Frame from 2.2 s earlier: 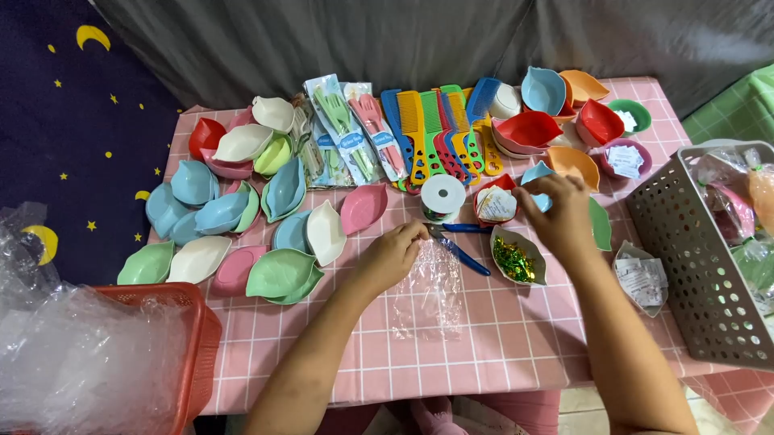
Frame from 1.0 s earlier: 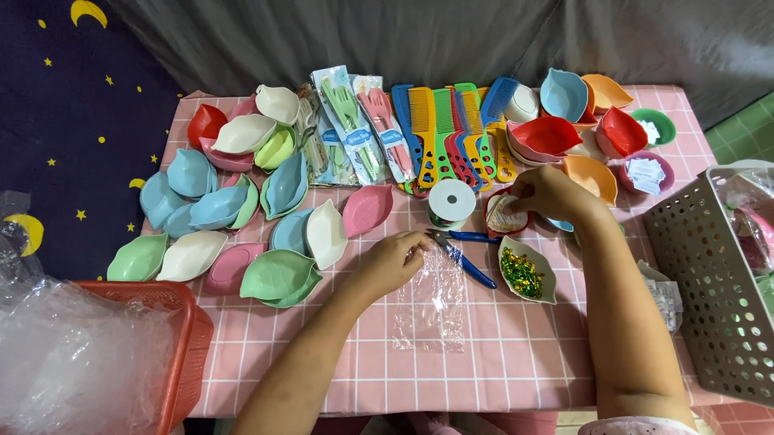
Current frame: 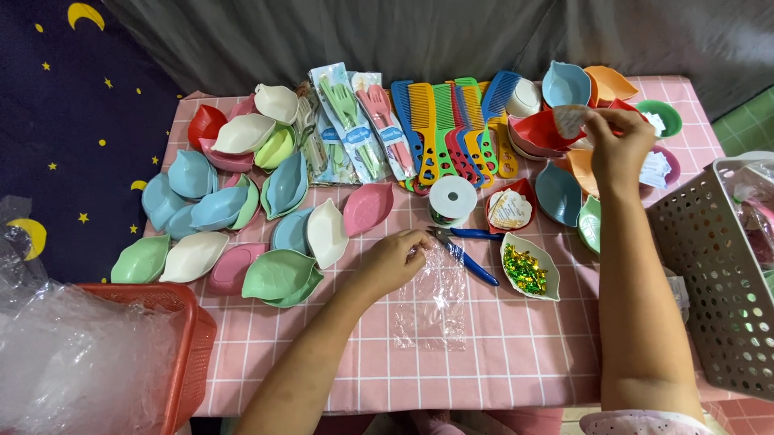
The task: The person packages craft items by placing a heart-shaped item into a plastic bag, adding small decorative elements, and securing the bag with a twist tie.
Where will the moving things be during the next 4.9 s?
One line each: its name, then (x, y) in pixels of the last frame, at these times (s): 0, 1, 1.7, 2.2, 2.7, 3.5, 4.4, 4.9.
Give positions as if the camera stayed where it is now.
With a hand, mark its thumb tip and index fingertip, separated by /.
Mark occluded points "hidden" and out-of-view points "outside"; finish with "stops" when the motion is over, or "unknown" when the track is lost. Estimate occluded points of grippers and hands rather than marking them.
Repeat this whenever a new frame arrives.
clear plastic bag: (431, 298) (433, 294) (458, 300) (457, 294) (443, 296) (444, 288) (428, 290) (438, 274)
white heart-shaped card: (571, 121) (553, 129) (498, 219) (469, 254) (456, 258) (442, 279) (428, 293) (437, 280)
red leaf-shaped dish: (544, 130) (563, 124) (505, 212) (475, 247) (460, 251) (446, 272) (434, 288) (443, 274)
left hand: (420, 252)/(430, 248) (419, 251)/(423, 247) (447, 263)/(456, 266) (446, 260)/(451, 256) (443, 273)/(443, 265) (433, 245)/(440, 253) (430, 233)/(442, 227) (434, 255)/(445, 249)
right hand: (586, 112)/(588, 109) (600, 118)/(595, 117) (524, 182)/(517, 175) (485, 218)/(476, 215) (475, 225)/(468, 220) (464, 243)/(459, 243) (444, 257)/(435, 257) (464, 227)/(453, 222)

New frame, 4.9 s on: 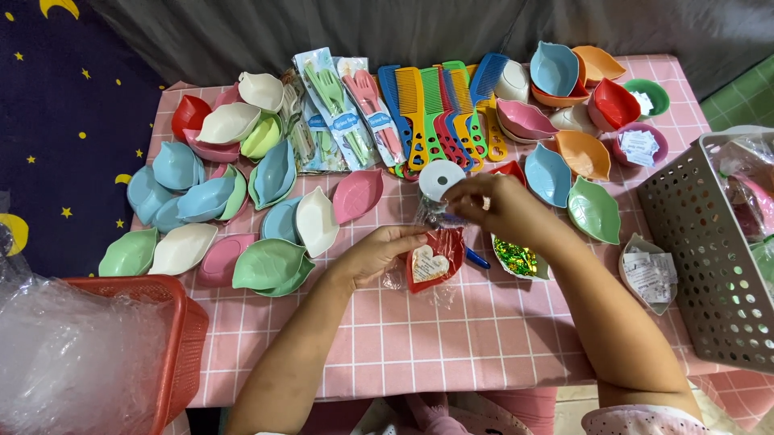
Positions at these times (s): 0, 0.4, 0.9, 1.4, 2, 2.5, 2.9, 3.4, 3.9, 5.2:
clear plastic bag: (429, 259) (432, 258) (428, 250) (416, 259) (427, 256) (425, 274) (422, 272) (423, 268) (420, 274) (421, 257)
white heart-shaped card: (428, 265) (427, 268) (430, 260) (417, 273) (423, 268) (417, 284) (414, 281) (419, 279) (415, 288) (412, 272)
red leaf-shaped dish: (434, 259) (434, 263) (431, 255) (418, 267) (428, 263) (426, 278) (423, 275) (423, 274) (420, 281) (421, 263)
left hand: (425, 240)/(436, 234) (431, 243)/(440, 237) (429, 230)/(436, 224) (434, 244)/(433, 236) (433, 229)/(443, 230) (442, 241)/(449, 245) (426, 235)/(438, 240) (432, 233)/(437, 236) (436, 243)/(442, 244) (425, 230)/(431, 223)
right hand: (454, 210)/(443, 206) (462, 228)/(454, 207) (463, 225)/(465, 225) (444, 228)/(443, 232) (461, 235)/(449, 211) (443, 229)/(437, 231) (446, 223)/(438, 233) (447, 239)/(445, 217) (443, 237)/(435, 237) (443, 237)/(444, 235)

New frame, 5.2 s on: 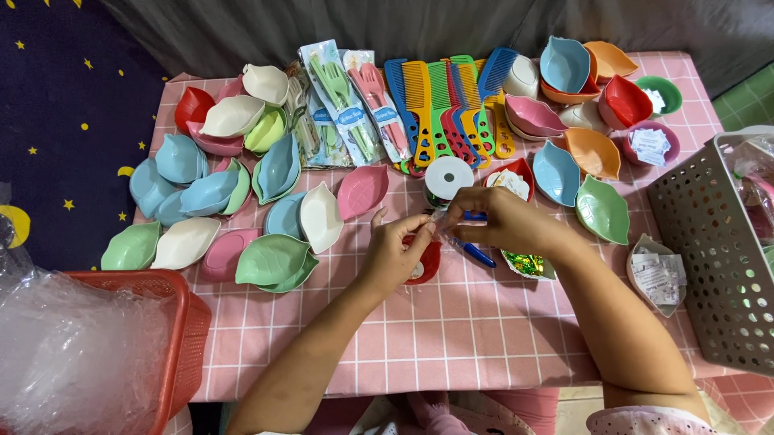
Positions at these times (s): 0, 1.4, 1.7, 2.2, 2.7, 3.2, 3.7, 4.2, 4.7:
clear plastic bag: (426, 255) (426, 250) (427, 252) (424, 248) (424, 251) (429, 271) (430, 275) (403, 234) (405, 237)
white heart-shaped card: (416, 271) hidden hidden hidden hidden (429, 284) (428, 288) (407, 241) (407, 244)
red leaf-shaped dish: (426, 261) (426, 256) (427, 260) (423, 256) (422, 260) (429, 277) (431, 281) (402, 233) (403, 237)
left hand: (430, 228)/(436, 221) (433, 225)/(434, 225) (433, 225)/(436, 231) (436, 232)/(432, 236) (433, 234)/(433, 234) (429, 231)/(440, 224) (436, 238)/(442, 230) (373, 181)/(386, 193) (374, 189)/(383, 200)
right hand: (448, 236)/(449, 234) (442, 226)/(440, 233) (439, 224)/(433, 223) (432, 222)/(433, 221) (432, 226)/(422, 220) (438, 225)/(430, 226) (436, 226)/(429, 228) (443, 249)/(443, 247) (440, 233)/(437, 242)

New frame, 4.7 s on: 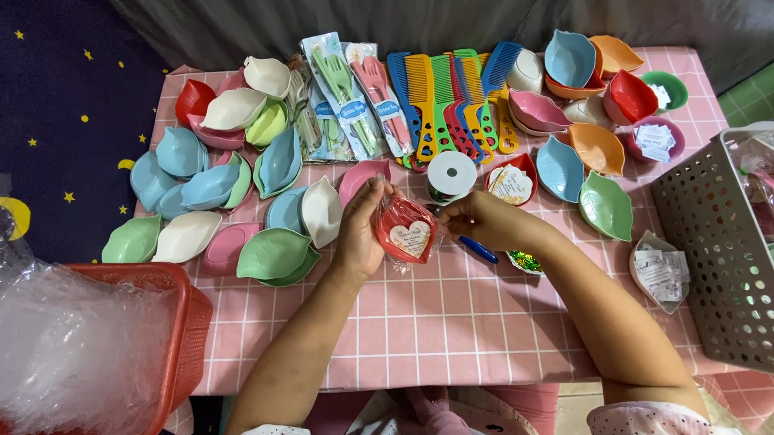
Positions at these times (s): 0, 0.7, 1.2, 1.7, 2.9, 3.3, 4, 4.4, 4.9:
clear plastic bag: (408, 231) (413, 247) (435, 253) (438, 258) (439, 265) stops
white heart-shaped card: (410, 238) (412, 256) (434, 263) (438, 267) (439, 274) stops
red leaf-shaped dish: (406, 231) (413, 247) (435, 255) (439, 260) (440, 267) stops
left hand: (377, 182)/(386, 193) (411, 203)/(422, 210) (423, 211)/(431, 219) (428, 218)/(438, 224) (433, 223)/(442, 230) stops
right hand: (444, 227)/(440, 236) (522, 227)/(512, 228) (525, 241)/(520, 233) (533, 237)/(530, 232) (512, 232)/(513, 225) (522, 233)/(517, 227) (522, 240)/(521, 232) (533, 240)/(540, 233) (534, 238)/(527, 227)

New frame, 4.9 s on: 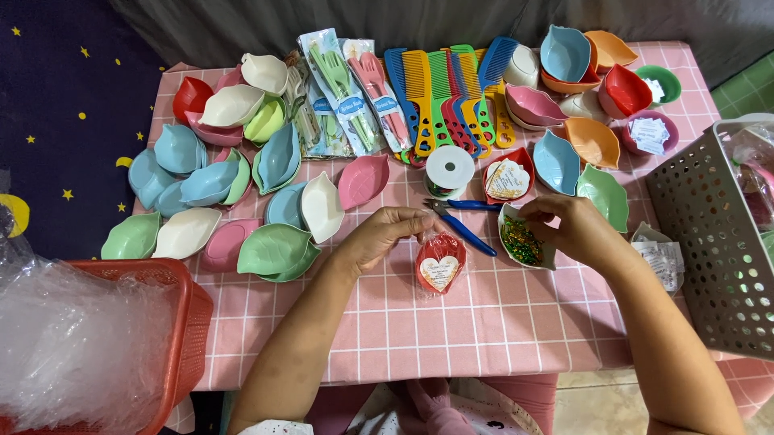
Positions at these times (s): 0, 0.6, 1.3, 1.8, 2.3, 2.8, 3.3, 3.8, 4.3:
metallic twist tie: hidden hidden hidden hidden hidden (532, 228) (530, 228) (500, 234) (441, 238)
left hand: (437, 219)/(444, 227) (437, 221)/(446, 229) (440, 226)/(447, 234) (440, 226)/(447, 234) (436, 227)/(436, 240) (437, 228)/(446, 236) (437, 229)/(446, 236) (439, 226)/(445, 234) (444, 227)/(451, 228)
right hand: (531, 231)/(524, 220) (530, 226)/(527, 223) (529, 230)/(527, 221) (538, 247)/(534, 232) (535, 234)/(531, 228) (546, 230)/(539, 226) (539, 230)/(535, 226) (508, 241)/(503, 233) (443, 254)/(444, 230)

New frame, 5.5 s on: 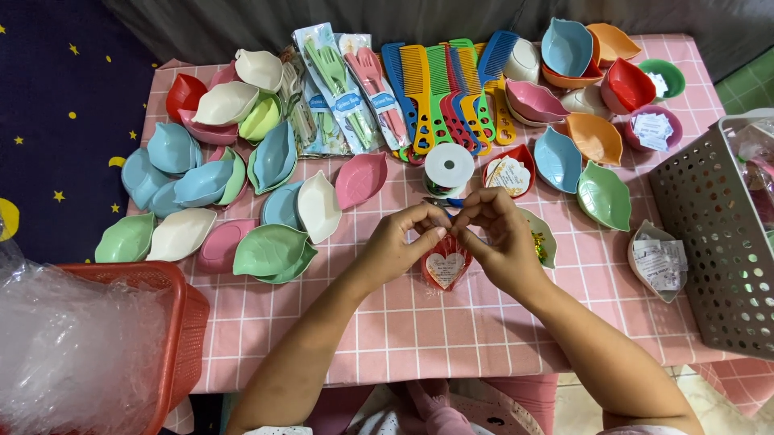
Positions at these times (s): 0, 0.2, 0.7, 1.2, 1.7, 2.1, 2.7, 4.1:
left hand: (445, 230)/(451, 221) (448, 233)/(455, 224) (445, 231)/(443, 206) (447, 224)/(446, 219) stops
right hand: (457, 234)/(466, 207) (457, 231)/(467, 202) (457, 233)/(461, 204) (455, 229)/(463, 207) (454, 225)/(463, 206) (449, 235)/(456, 214) (453, 236)/(460, 217) (450, 225)/(453, 223)

